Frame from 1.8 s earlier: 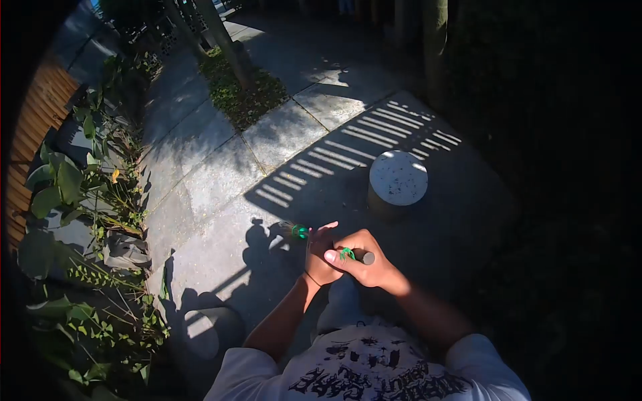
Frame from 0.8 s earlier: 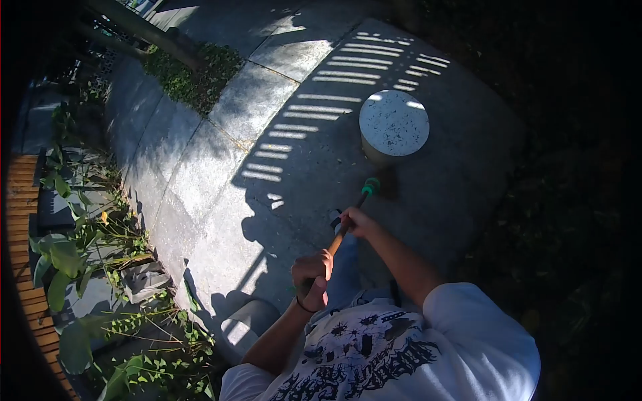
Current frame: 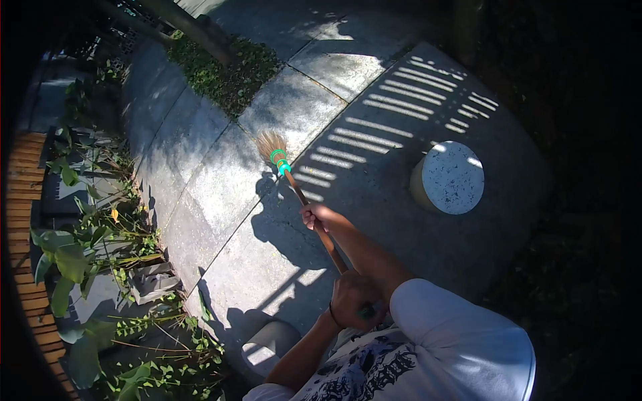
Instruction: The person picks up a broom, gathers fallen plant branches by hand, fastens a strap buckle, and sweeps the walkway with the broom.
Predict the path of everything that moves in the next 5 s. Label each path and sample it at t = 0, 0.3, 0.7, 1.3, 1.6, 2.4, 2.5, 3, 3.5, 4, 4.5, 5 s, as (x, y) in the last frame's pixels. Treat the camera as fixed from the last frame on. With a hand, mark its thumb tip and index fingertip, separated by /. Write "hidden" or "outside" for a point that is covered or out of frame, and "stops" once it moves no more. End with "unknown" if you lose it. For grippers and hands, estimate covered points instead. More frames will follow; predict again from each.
wooden-handled broom with green collar: (313, 219) (275, 275) (283, 185) (285, 108) (271, 105) (347, 82) (370, 81) outside outside outside outside outside
left hand: (388, 304)/(366, 308) (267, 344)/(256, 344) (305, 234)/(289, 240) (319, 111)/(299, 111) (201, 83)/(203, 101) (286, 49)/(284, 59) (321, 51)/(315, 60) outside outside outside outside outside
right hand: (301, 210)/(307, 211) (279, 261)/(281, 260) (282, 191)/(286, 190) (284, 129)/(287, 128) (292, 126)/(291, 126) (375, 102)/(372, 102) (389, 101)/(387, 100) (350, 15)/(352, 14) (362, 15)/(362, 14) (403, 23)/(401, 22) outside outside

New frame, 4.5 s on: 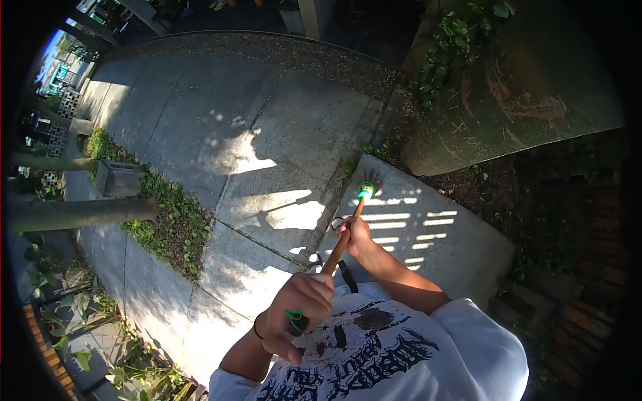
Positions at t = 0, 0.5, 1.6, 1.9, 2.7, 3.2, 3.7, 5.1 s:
wooden-handled broom with green collar: (343, 241) (314, 215) outside outside outside outside outside hidden
left hand: (297, 361)/(298, 324) outside outside outside outside outside outside outside
right hand: (346, 220)/(346, 222) (287, 208)/(294, 207) outside outside outside outside outside outside

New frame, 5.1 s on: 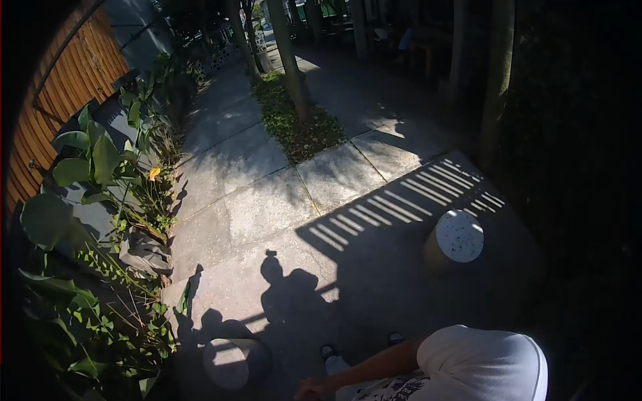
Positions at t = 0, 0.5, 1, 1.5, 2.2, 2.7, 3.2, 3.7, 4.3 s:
wooden-handled broom with green collar: hidden (238, 335) (245, 352) (212, 209) (198, 170) (213, 169) (246, 183) (265, 195) (357, 300)
left hand: (318, 371)/(302, 368) (282, 359)/(268, 352) (270, 362)/(268, 356) (238, 212)/(236, 218) (224, 170)/(222, 176) (243, 166)/(240, 171) (273, 187)/(270, 193) (303, 217)/(304, 214) (336, 221)/(331, 246)
right hand: (292, 395)/(308, 394) (185, 366)/(206, 365) (216, 326)/(229, 330) (187, 203)/(199, 195) (171, 145)/(184, 146) (182, 164)/(193, 160) (221, 172)/(226, 165) (213, 159)/(229, 173) (376, 329)/(367, 332)

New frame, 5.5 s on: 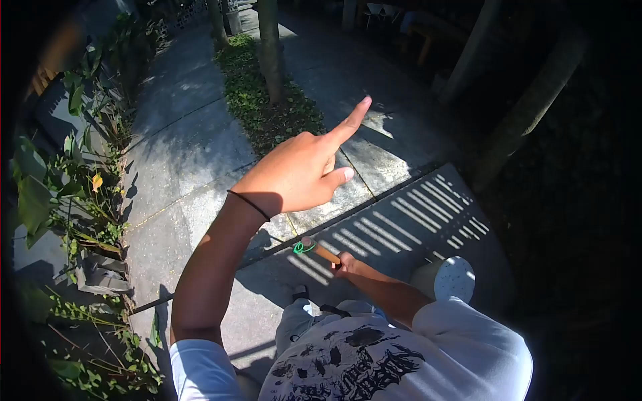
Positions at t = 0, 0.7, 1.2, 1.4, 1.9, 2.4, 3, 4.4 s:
wooden-handled broom with green collar: (335, 260) (385, 344) outside outside outside outside outside outside
left hand: (343, 173)/(364, 102) (406, 369)/(407, 347) outside outside (286, 385)/(284, 387) outside outside outside
right hand: (335, 255)/(332, 256) (378, 344)/(366, 338) outside outside outside unknown

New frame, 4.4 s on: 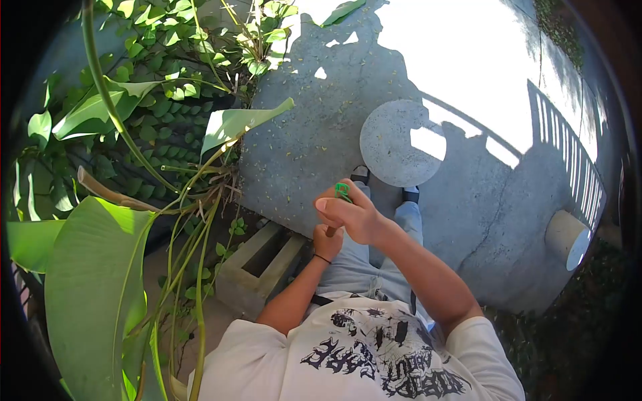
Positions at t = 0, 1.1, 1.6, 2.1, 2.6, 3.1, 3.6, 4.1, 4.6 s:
wooden-handled broom with green collar: (332, 227) (353, 48) (290, 101) (303, 25) outside outside outside outside outside
left hand: (343, 219)/(335, 230) (358, 78)/(335, 79) (292, 116)/(285, 119) (329, 70)/(315, 75) (341, 30)/(324, 36) outside outside outside outside
right hand: (327, 204)/(339, 215) (479, 26)/(471, 65) (306, 79)/(310, 90) outside unknown

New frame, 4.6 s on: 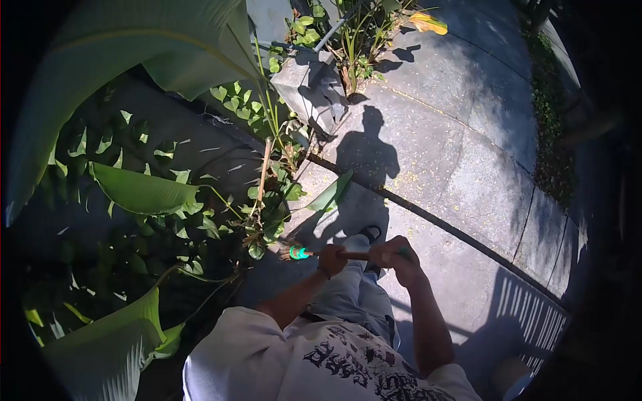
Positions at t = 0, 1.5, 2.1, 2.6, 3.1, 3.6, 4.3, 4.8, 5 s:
wooden-handled broom with green collar: (343, 255) (466, 350) (328, 346) (416, 287) (391, 304) (466, 278) (504, 291) (499, 336) (533, 325)
left hand: (352, 253)/(349, 255) (401, 377)/(398, 340) (346, 390)/(337, 368) (374, 382)/(371, 344) (444, 311)/(425, 296) (430, 344)/(436, 306) (464, 381)/(477, 345) (505, 366)/(500, 361) (514, 381)/(518, 371)
right hand: (396, 255)/(395, 263) (439, 342)/(423, 311) (321, 330)/(322, 332) (421, 242)/(420, 243) (373, 302)/(373, 299) (458, 248)/(456, 248) (489, 251)/(488, 253) (486, 312)/(486, 313) (524, 293)/(523, 294)

